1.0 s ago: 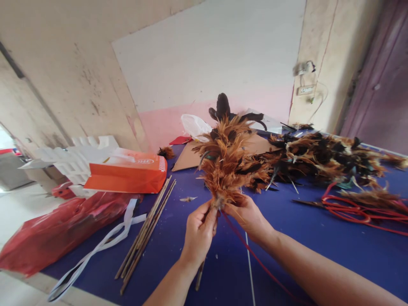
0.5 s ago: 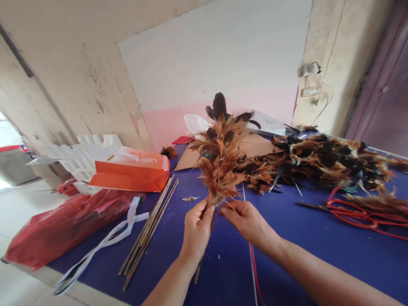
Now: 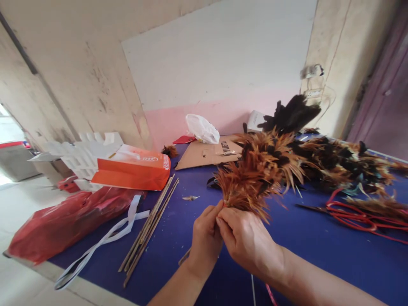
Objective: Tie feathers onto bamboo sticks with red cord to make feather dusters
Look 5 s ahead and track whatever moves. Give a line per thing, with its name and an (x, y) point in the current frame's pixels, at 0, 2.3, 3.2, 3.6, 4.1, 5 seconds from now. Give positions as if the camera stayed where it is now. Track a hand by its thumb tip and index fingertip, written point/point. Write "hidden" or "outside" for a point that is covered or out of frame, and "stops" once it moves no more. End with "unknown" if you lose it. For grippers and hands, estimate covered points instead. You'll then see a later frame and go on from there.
feather duster on bamboo stick: (252, 177) (232, 160) (220, 166) (217, 165) (199, 162) (209, 166)
red binding cord: (266, 285) hidden (242, 207) (246, 206) (232, 200) (276, 220)
left hand: (223, 216)/(229, 205) (217, 208)/(216, 223) (211, 199)/(215, 204) (211, 197)/(212, 205) (200, 194)/(203, 199) (205, 197)/(209, 200)

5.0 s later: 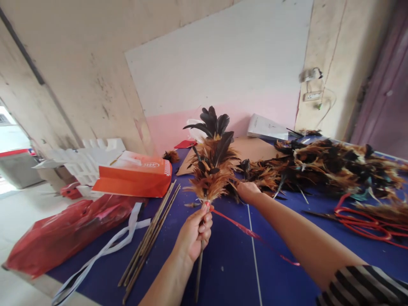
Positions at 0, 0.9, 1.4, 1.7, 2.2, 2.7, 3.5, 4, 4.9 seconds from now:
feather duster on bamboo stick: (211, 173) (217, 175) (219, 177) (222, 176) (228, 177) (228, 177) (229, 173) (223, 171) (256, 174)
red binding cord: (250, 233) (250, 233) (250, 233) (250, 233) (250, 233) (250, 233) (250, 233) (291, 247) (220, 251)
brown feather tuft: (237, 187) (213, 190) (223, 194) (225, 194) (231, 198) (232, 202) (231, 198) hidden hidden
left hand: (207, 205)/(212, 208) (216, 208)/(218, 218) (218, 209)/(219, 220) (220, 210)/(222, 218) (223, 212)/(224, 225) (220, 212)/(222, 225) (223, 213)/(226, 223) (216, 212)/(218, 218) (229, 223)/(231, 236)
right hand: (240, 190)/(238, 192) (231, 203)/(236, 206) (222, 211)/(223, 221) (222, 212)/(224, 221) (222, 214)/(226, 224) (222, 218)/(224, 223) (224, 211)/(224, 210) (225, 220)/(227, 233) (225, 236)/(226, 253)

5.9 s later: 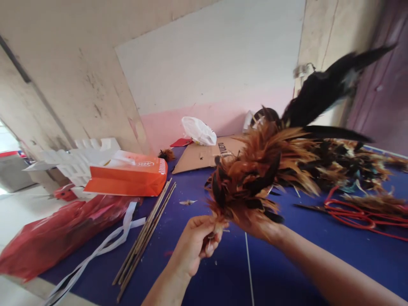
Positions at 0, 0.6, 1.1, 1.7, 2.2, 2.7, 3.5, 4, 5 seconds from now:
feather duster on bamboo stick: (258, 174) (224, 172) (234, 172) (237, 166) (245, 167) (215, 169) (205, 169) (204, 172) (216, 173)
red binding cord: (191, 256) (214, 262) (224, 252) (173, 247) (190, 218) (221, 231) (241, 223) stops
brown feather tuft: hidden hidden hidden hidden hidden hidden (260, 180) (257, 180) (216, 188)
left hand: (217, 217)/(218, 231) (210, 211)/(212, 221) (212, 216)/(218, 220) (209, 208)/(213, 216) (213, 216)/(219, 226) (208, 204)/(209, 215) (200, 204)/(202, 208) (201, 206)/(201, 204) (209, 208)/(209, 212)

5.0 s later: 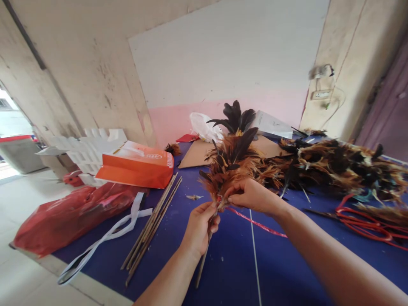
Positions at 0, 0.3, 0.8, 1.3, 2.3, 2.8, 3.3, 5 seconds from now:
feather duster on bamboo stick: (228, 170) (231, 170) (228, 169) (217, 165) (263, 175) (234, 160) (250, 166) (216, 170)
red binding cord: (256, 224) (256, 224) (256, 224) (222, 202) (224, 221) (180, 221) hidden (244, 230)
left hand: (219, 204)/(219, 208) (223, 203)/(222, 209) (222, 203)/(222, 212) (214, 198)/(215, 206) (229, 215)/(225, 220) (216, 204)/(216, 216) (224, 208)/(227, 221) (211, 199)/(212, 207)
right hand: (232, 200)/(225, 202) (232, 198)/(224, 198) (225, 195)/(224, 195) (225, 202)/(224, 211) (211, 236)/(192, 227) (230, 210)/(228, 219) unknown

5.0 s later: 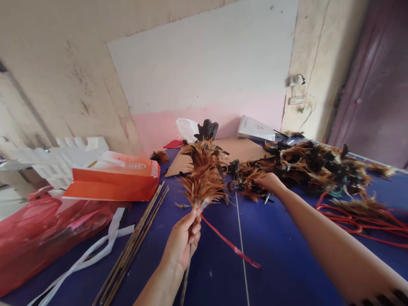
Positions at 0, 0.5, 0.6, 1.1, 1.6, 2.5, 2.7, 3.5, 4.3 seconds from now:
red binding cord: (231, 246) (231, 246) (231, 246) (231, 246) (231, 246) (231, 246) (231, 246) (231, 246) (227, 263)
brown and black feather tuft: hidden hidden (249, 181) (248, 179) (248, 184) (210, 192) (210, 193) (211, 194) hidden

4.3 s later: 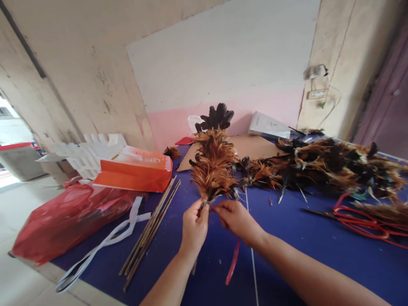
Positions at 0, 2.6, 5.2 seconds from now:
feather duster on bamboo stick: (212, 168) (233, 176) (207, 174)
red binding cord: (236, 251) hidden (233, 194)
left hand: (212, 205)/(213, 207) (216, 208)/(216, 219) (206, 200)/(208, 204)
right hand: (216, 206)/(215, 215) (226, 200)/(224, 201) unknown

